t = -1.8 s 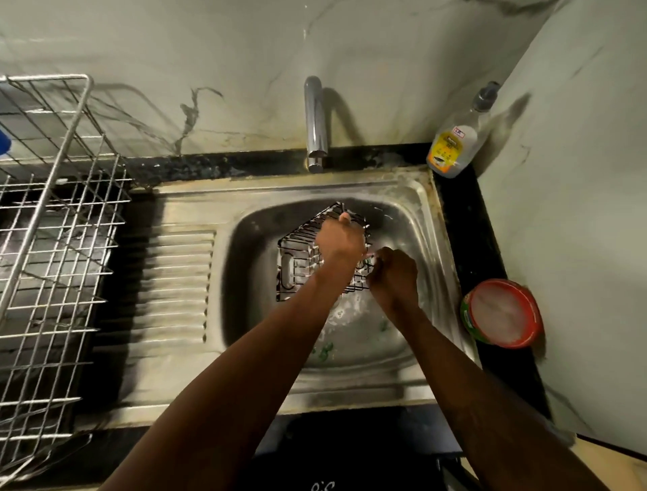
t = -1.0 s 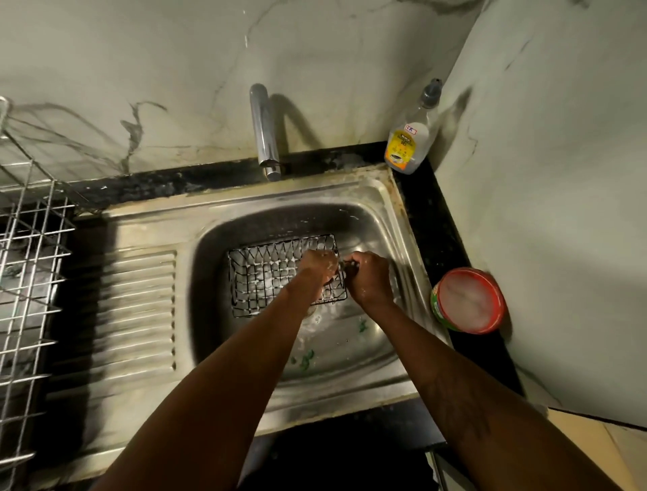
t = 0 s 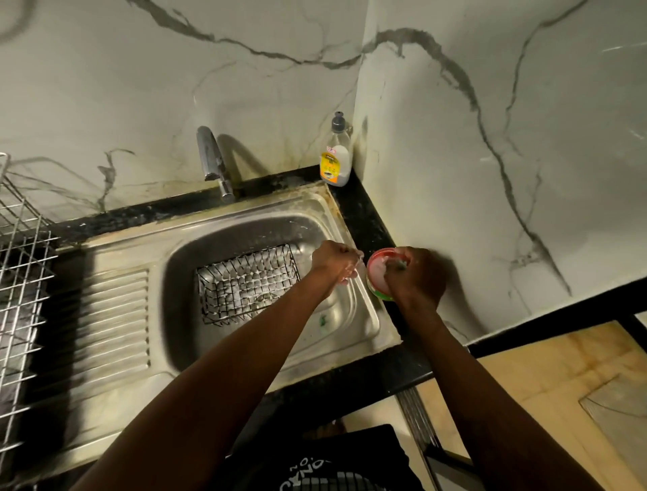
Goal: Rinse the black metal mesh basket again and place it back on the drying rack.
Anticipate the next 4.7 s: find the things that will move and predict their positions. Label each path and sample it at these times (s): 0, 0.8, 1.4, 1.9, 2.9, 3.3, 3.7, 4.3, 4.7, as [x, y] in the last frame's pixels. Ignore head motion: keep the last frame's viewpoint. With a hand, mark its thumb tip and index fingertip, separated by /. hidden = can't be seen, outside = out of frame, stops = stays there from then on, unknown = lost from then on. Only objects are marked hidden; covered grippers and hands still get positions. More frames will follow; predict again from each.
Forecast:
black wire mesh basket: [249, 284] [249, 284] [249, 284] [251, 286] [278, 288] [287, 285] [285, 287] [285, 283] [270, 290]
chrome faucet handle: hidden [221, 182] [227, 199] stops
left hand: [356, 258]/[360, 259] [224, 179]/[220, 199] [209, 197]/[215, 215] [234, 259]/[236, 268] [239, 274]/[241, 277] [260, 262]/[261, 262] [262, 261]/[260, 263] [250, 263]/[248, 263] [242, 265]/[243, 268]
right hand: [393, 258]/[398, 250] [262, 251]/[257, 256] [262, 259]/[255, 258] [259, 251]/[252, 252] [265, 259]/[266, 265] [281, 257]/[272, 258] [278, 258]/[271, 259] [279, 259]/[272, 261] [270, 259]/[258, 261]

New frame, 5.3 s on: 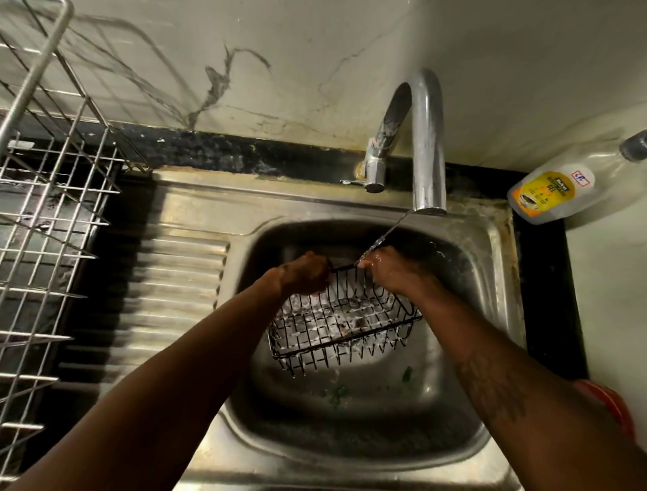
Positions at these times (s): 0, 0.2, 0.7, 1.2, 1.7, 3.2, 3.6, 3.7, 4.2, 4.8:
black wire mesh basket: [344, 319] [333, 320] [346, 307] [355, 303] [377, 299] [347, 310] [333, 321] [333, 326] [323, 344] [335, 337]
left hand: [325, 276]/[322, 273] [334, 265]/[336, 252] [317, 266]/[313, 264] [345, 264]/[342, 259] [329, 258]/[329, 256] [318, 268]/[315, 262] [333, 278]/[330, 280] [331, 278]/[329, 285] [333, 276]/[332, 275] [351, 269]/[345, 277]
right hand: [366, 268]/[357, 269] [354, 270]/[346, 271] [372, 264]/[371, 264] [357, 271]/[355, 264] [378, 260]/[368, 250] [372, 267]/[356, 261] [358, 263]/[356, 258] [361, 269]/[357, 264] [350, 269]/[346, 264] [365, 277]/[357, 277]

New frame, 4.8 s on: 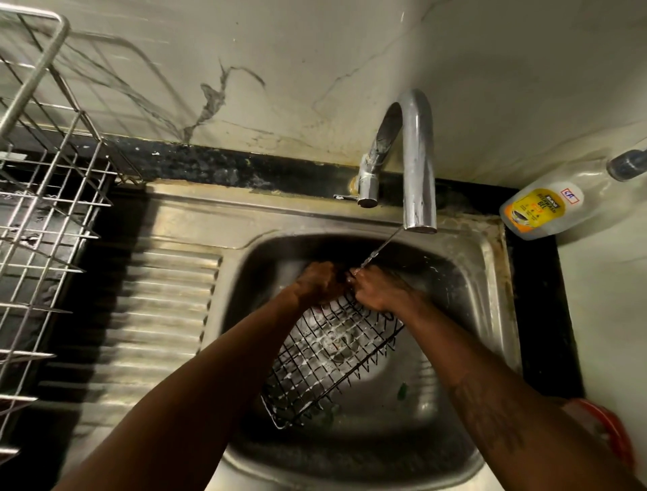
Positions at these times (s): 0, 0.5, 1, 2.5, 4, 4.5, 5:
black wire mesh basket: [329, 353] [339, 364] [358, 354] [358, 354] [362, 343] stops
left hand: [345, 284]/[339, 292] [341, 289]/[334, 287] [328, 280]/[323, 279] [313, 279]/[312, 287] [312, 277]/[307, 275] [325, 275]/[320, 281] [312, 278]/[311, 286]
right hand: [358, 292]/[351, 291] [350, 286]/[350, 281] [350, 277]/[339, 275] [332, 283]/[325, 282] [341, 295]/[335, 294] [337, 299]/[338, 295] [353, 268]/[349, 268]

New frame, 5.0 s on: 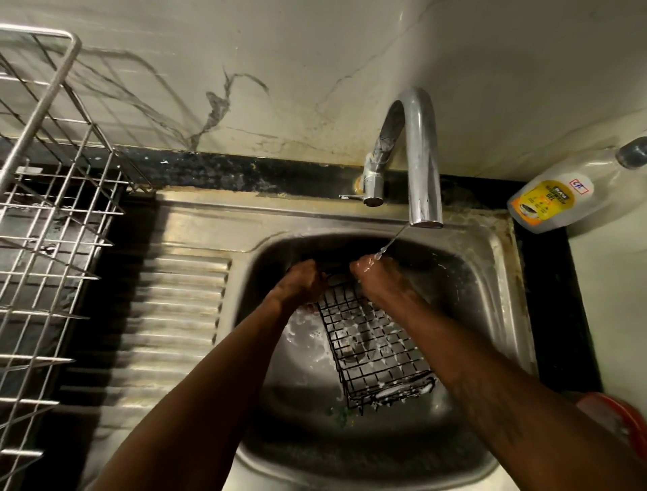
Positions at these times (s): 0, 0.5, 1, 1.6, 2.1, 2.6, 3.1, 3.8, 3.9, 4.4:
black wire mesh basket: [372, 342] [373, 356] [382, 349] [375, 347] [371, 335] [382, 319] [379, 318] [354, 322] [352, 323] [343, 336]
left hand: [321, 278]/[319, 287] [332, 286]/[325, 291] [344, 281]/[337, 287] [338, 285]/[337, 285] [327, 277]/[323, 282] [336, 266]/[331, 275] [333, 262]/[331, 273] [322, 280]/[323, 283] [317, 285]/[313, 289] [338, 289]/[335, 297]
right hand: [361, 267]/[357, 267] [362, 285]/[353, 276] [364, 283]/[358, 279] [350, 290]/[346, 294] [343, 287]/[341, 294] [374, 277]/[372, 275] [369, 274]/[366, 275] [359, 276]/[351, 279] [368, 274]/[361, 280] [360, 286]/[358, 284]

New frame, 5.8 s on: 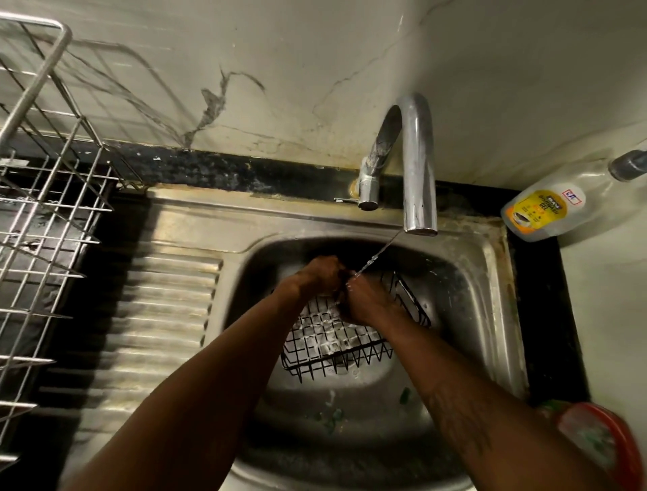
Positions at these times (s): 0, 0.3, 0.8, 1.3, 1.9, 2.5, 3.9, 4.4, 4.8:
black wire mesh basket: [349, 326] [349, 327] [362, 313] [362, 316] [362, 318] [351, 317] [345, 356] [323, 360] [356, 355]
left hand: [345, 280]/[343, 281] [342, 280]/[345, 279] [321, 278]/[316, 279] [320, 267]/[318, 276] [320, 267]/[315, 278] [303, 274]/[302, 284] [335, 292]/[332, 298] [330, 294]/[328, 299] unknown
right hand: [337, 309]/[333, 298] [346, 302]/[352, 303] [324, 298]/[320, 287] [353, 294]/[361, 292] [367, 294]/[367, 291] [355, 296]/[362, 297] [354, 279]/[346, 268] [354, 286]/[348, 287] [360, 284]/[350, 279]

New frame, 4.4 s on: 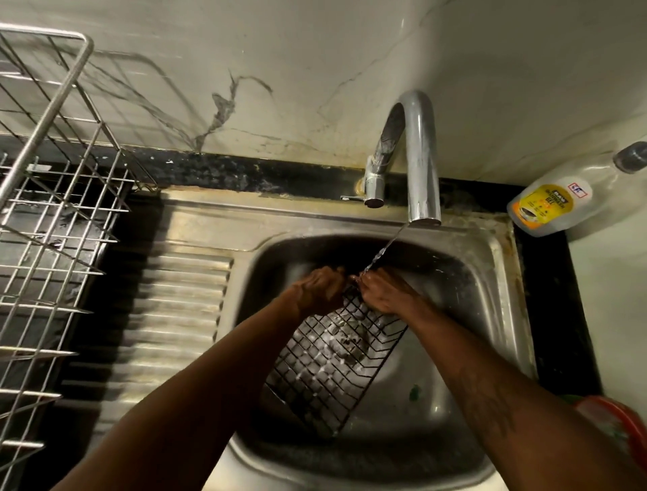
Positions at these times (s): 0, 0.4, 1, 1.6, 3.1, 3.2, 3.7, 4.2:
black wire mesh basket: [332, 356] [363, 351] [359, 347] [356, 341] [338, 341] [340, 338] [357, 337] [355, 340]
right hand: [361, 284]/[355, 285] [367, 282]/[357, 277] [367, 272]/[359, 265] [357, 284]/[356, 279] [358, 277]/[361, 276] [350, 276]/[358, 276] [334, 283]/[332, 277] [334, 290]/[347, 274]

